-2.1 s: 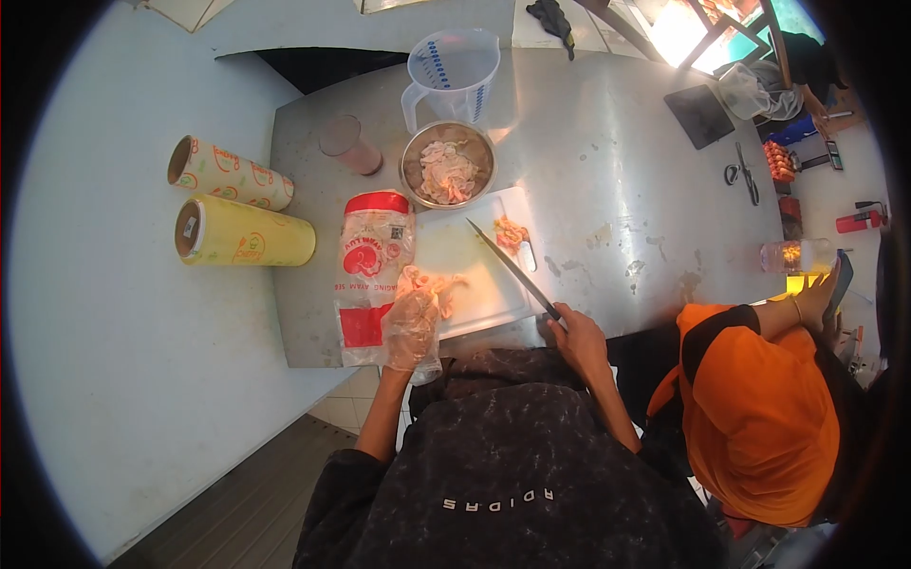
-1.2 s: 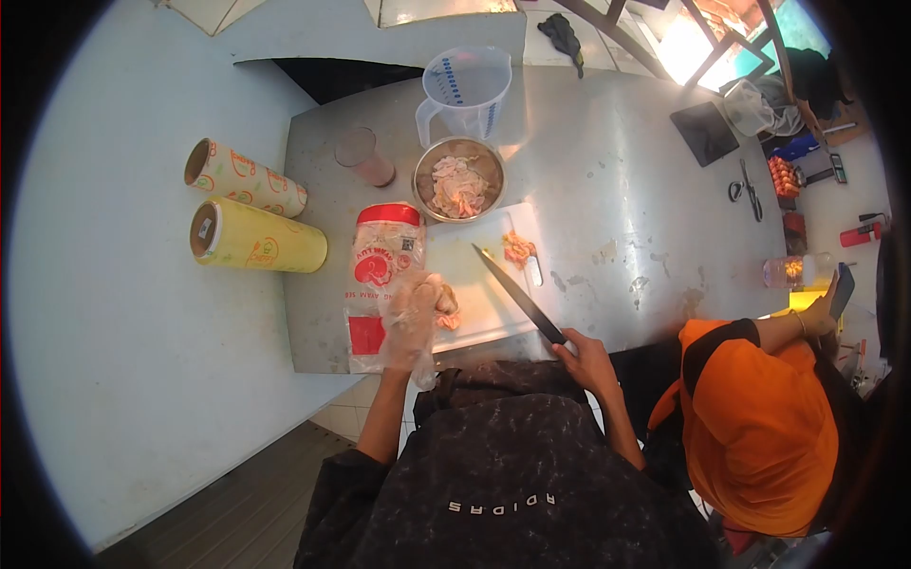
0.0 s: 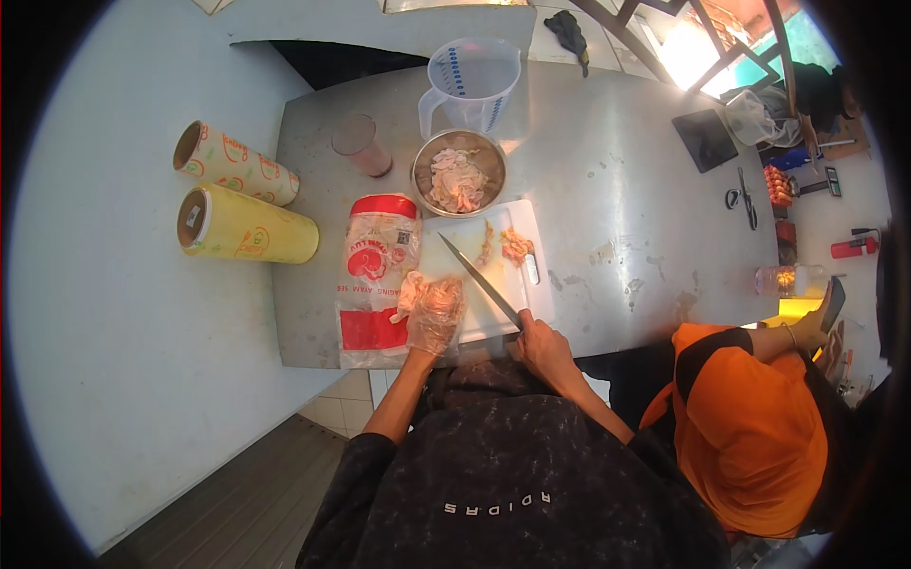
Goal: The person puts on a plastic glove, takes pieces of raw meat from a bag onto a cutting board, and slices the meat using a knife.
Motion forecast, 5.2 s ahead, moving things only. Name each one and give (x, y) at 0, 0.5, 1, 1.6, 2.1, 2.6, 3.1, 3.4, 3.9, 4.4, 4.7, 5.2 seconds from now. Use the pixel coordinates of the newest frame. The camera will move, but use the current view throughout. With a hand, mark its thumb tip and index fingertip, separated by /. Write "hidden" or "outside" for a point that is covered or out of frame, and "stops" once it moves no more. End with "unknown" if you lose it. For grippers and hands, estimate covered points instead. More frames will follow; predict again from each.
long kitchen knife with black handle: (487, 286) (486, 276) (470, 263) (468, 259) (503, 284) (566, 284) (538, 296) (532, 295) (517, 305) stops
small piece of raw chicken: (450, 292) (455, 284) (453, 285) (450, 287) (450, 270) (475, 197) hidden hidden hidden hidden hidden hidden
thin strip of raw chicken: hidden hidden hidden hidden hidden hidden hidden (449, 291) (470, 287) (455, 276) (460, 282) (459, 290)
left hand: (460, 300)/(457, 282) (464, 289)/(460, 274) (462, 294)/(462, 283) (459, 294)/(458, 283) (466, 273)/(456, 259) (494, 214)/(489, 207) (453, 295)/(441, 287) (452, 302)/(445, 291) (467, 275)/(467, 278) (435, 267)/(444, 275) (434, 278)/(437, 288) (407, 311)/(406, 316)
right hand: (521, 338)/(525, 322) (521, 324)/(522, 312) (495, 296)/(493, 283) (491, 289)/(487, 272) (533, 334)/(540, 326) (570, 341)/(577, 340) (557, 350)/(567, 345) (556, 349)/(564, 342) (549, 350)/(554, 339) stops

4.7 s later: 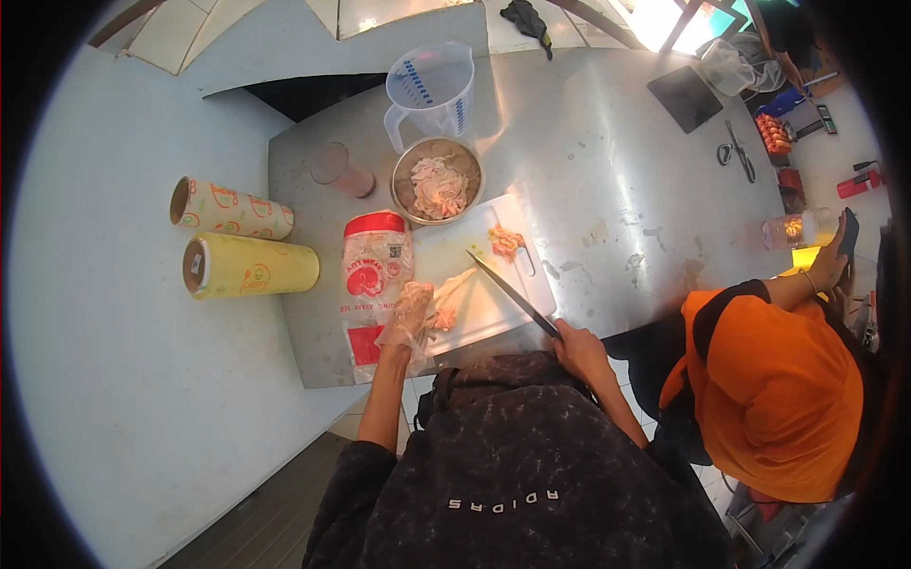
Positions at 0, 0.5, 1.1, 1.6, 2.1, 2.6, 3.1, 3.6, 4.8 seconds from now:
long kitchen knife with black handle: (517, 296) (516, 296) (515, 295) (533, 282) (511, 298) (500, 293) (475, 275) (463, 263) (554, 271)
thin strip of raw chicken: (453, 286) (453, 294) (454, 298) (457, 283) (470, 292) (462, 290) (463, 295) (463, 297) (469, 256)
left hand: (427, 286)/(432, 295) (405, 322)/(406, 326) (439, 314)/(432, 303) (461, 272)/(459, 276) (453, 298)/(454, 309) (442, 310)/(437, 298) (469, 307)/(467, 293) (475, 308)/(468, 294) (481, 257)/(480, 253)
right hand: (556, 342)/(561, 331) (552, 342)/(556, 329) (552, 342)/(555, 328) (564, 334)/(570, 326) (552, 342)/(560, 335) (542, 339)/(547, 329) (515, 314)/(513, 307) (498, 300)/(493, 288) (571, 331)/(579, 329)

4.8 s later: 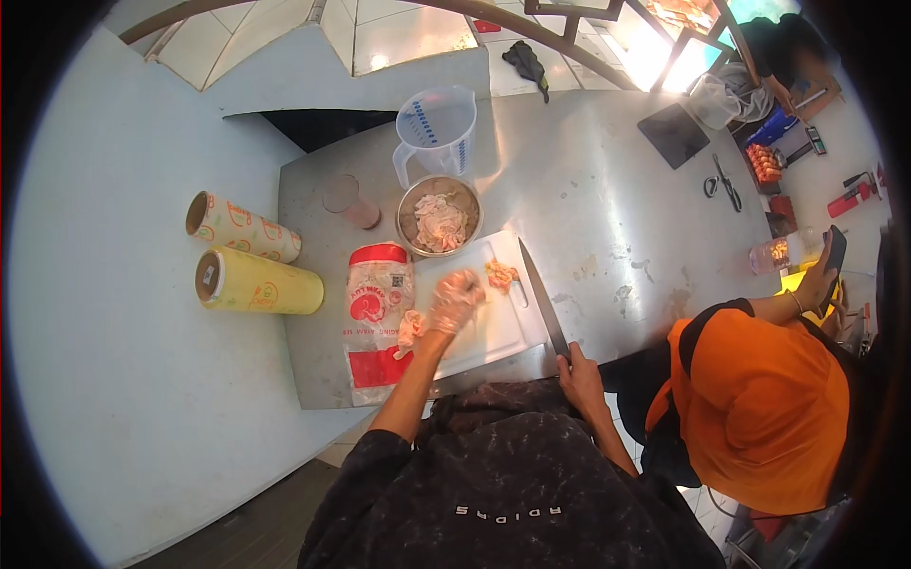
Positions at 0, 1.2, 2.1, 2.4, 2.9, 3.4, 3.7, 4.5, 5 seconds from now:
long kitchen knife with black handle: (545, 302) (521, 312) (512, 323) (513, 320) (499, 331) (503, 333) (505, 334) (494, 333) (493, 332)
large flat piece of raw chicken: hidden (421, 331) (468, 314) (471, 313) (458, 319) (456, 321) stops
left hand: (477, 288)/(476, 284) (439, 341)/(433, 331) (461, 339)/(459, 319) (463, 321)/(456, 307) (425, 312)/(426, 310) (440, 335)/(430, 323) (452, 322)/(444, 311) (444, 320)/(442, 316) (450, 332)/(433, 315)
right hand: (561, 357)/(569, 355) (547, 360)/(556, 357) (544, 366)/(550, 358) (547, 361)/(553, 356) (538, 370)/(544, 364) (543, 372)/(550, 367) (544, 373)/(549, 366) (539, 374)/(541, 366) (540, 371)/(538, 364)

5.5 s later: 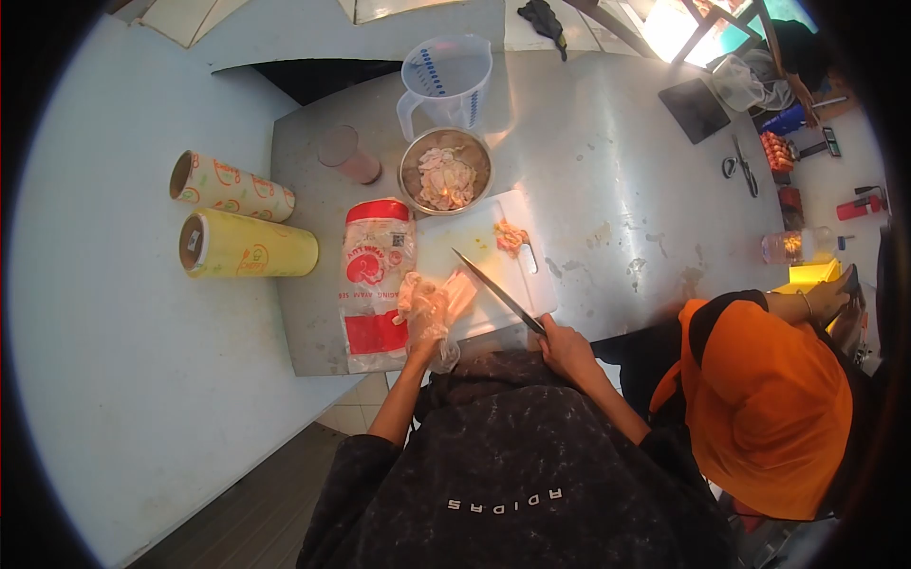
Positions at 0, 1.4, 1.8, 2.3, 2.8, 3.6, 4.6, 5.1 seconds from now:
long kitchen knife with black handle: (503, 294) (509, 280) (516, 277) (525, 275) (528, 275) (510, 301) (528, 290) (525, 299)
large flat piece of raw chicken: (455, 294) (460, 299) (459, 279) (459, 285) (446, 288) (460, 295) (448, 281) (483, 292)
left hand: (446, 294)/(442, 294) (479, 310)/(476, 303) (455, 300)/(453, 296) (457, 308)/(458, 307) (450, 289)/(444, 287) (456, 306)/(445, 304) (458, 273)/(453, 272) (461, 293)/(450, 290)
right hand: (542, 340)/(545, 327) (543, 330)/(549, 322) (556, 327)/(561, 321) (561, 321)/(566, 318) (567, 317)/(573, 313) (548, 343)/(553, 337) (557, 338)/(563, 335) (556, 346)/(563, 345)

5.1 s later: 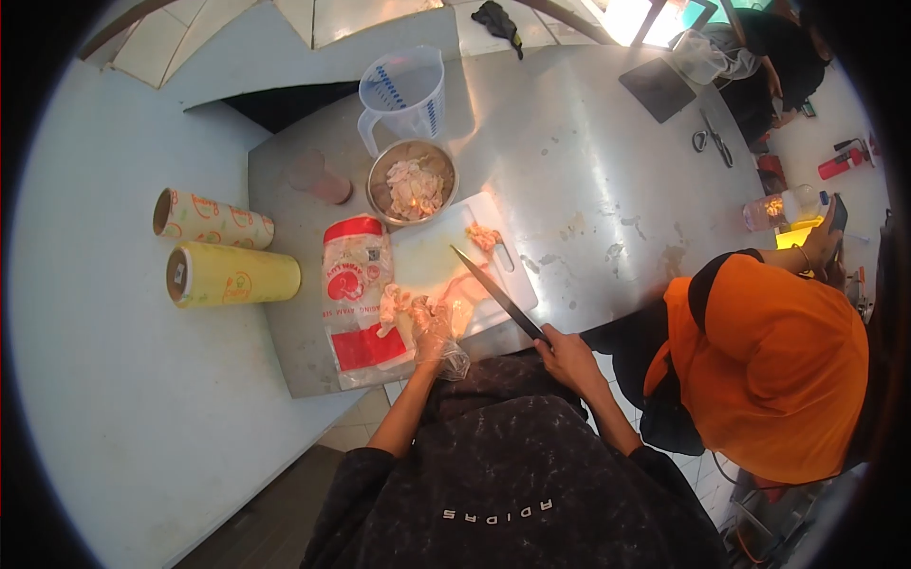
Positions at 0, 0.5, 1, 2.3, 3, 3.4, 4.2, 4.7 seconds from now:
long kitchen knife with black handle: (503, 297) (501, 288) (504, 282) (497, 294) (470, 281) (460, 264) (456, 257) (484, 304)
large flat piece of raw chicken: (461, 296) (440, 302) (456, 291) (455, 289) (440, 289) (439, 287) (444, 292) (446, 292)
steel bowl of chicken pieces: (411, 182) (411, 182) (411, 182) (411, 182) (411, 182) (394, 159) (382, 139) (382, 139)
left hand: (440, 299)/(429, 298) (427, 327)/(403, 301) (462, 313)/(457, 300) (443, 292)/(444, 273) (453, 307)/(456, 285) (451, 308)/(453, 287) stops
right hand: (539, 341)/(546, 339) (536, 331)/(543, 329) (534, 327)/(543, 323) (531, 342)/(537, 337) (493, 333)/(500, 326) (484, 321)/(488, 311) (482, 308)/(483, 292) (511, 355)/(515, 347)

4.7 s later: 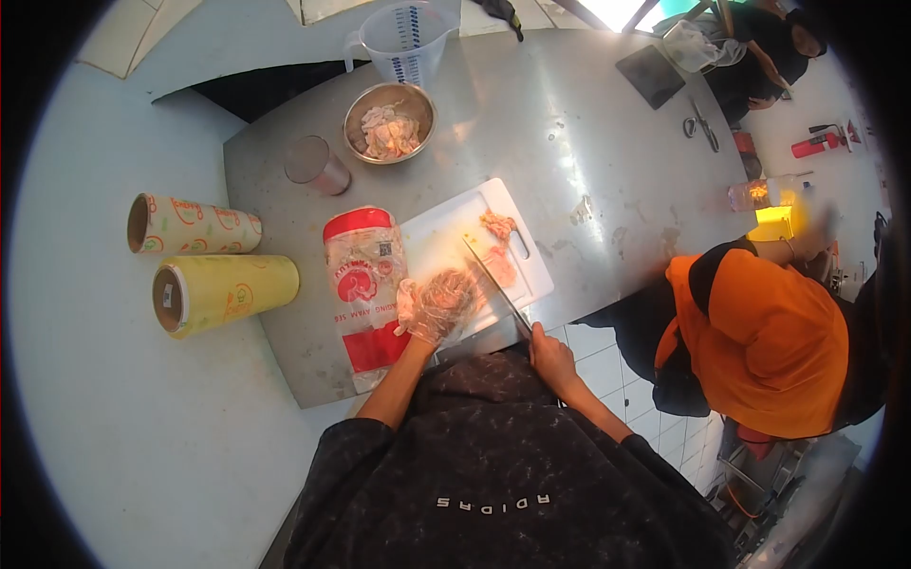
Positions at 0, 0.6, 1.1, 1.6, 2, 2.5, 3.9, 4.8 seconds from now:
long kitchen knife with black handle: (501, 292) (506, 286) (480, 252) (499, 264) (559, 276) (560, 286) (520, 297) (505, 293)
pink chicken trimming: (501, 267) (501, 267) (501, 267) (501, 267) (496, 247) (504, 237) hidden hidden
left hand: (466, 300)/(467, 281) (480, 306)/(484, 291) (474, 316)/(481, 302) (476, 309)/(477, 293) (500, 269)/(500, 253) (504, 240)/(501, 230) (459, 290)/(460, 281) (461, 301)/(448, 267)
right hand: (533, 341)/(535, 333) (535, 336)/(542, 333) (509, 308)/(514, 300) (518, 311)/(527, 309) (555, 330)/(563, 332) (556, 340)/(562, 338) (532, 347)/(540, 342) (525, 343)/(534, 342)

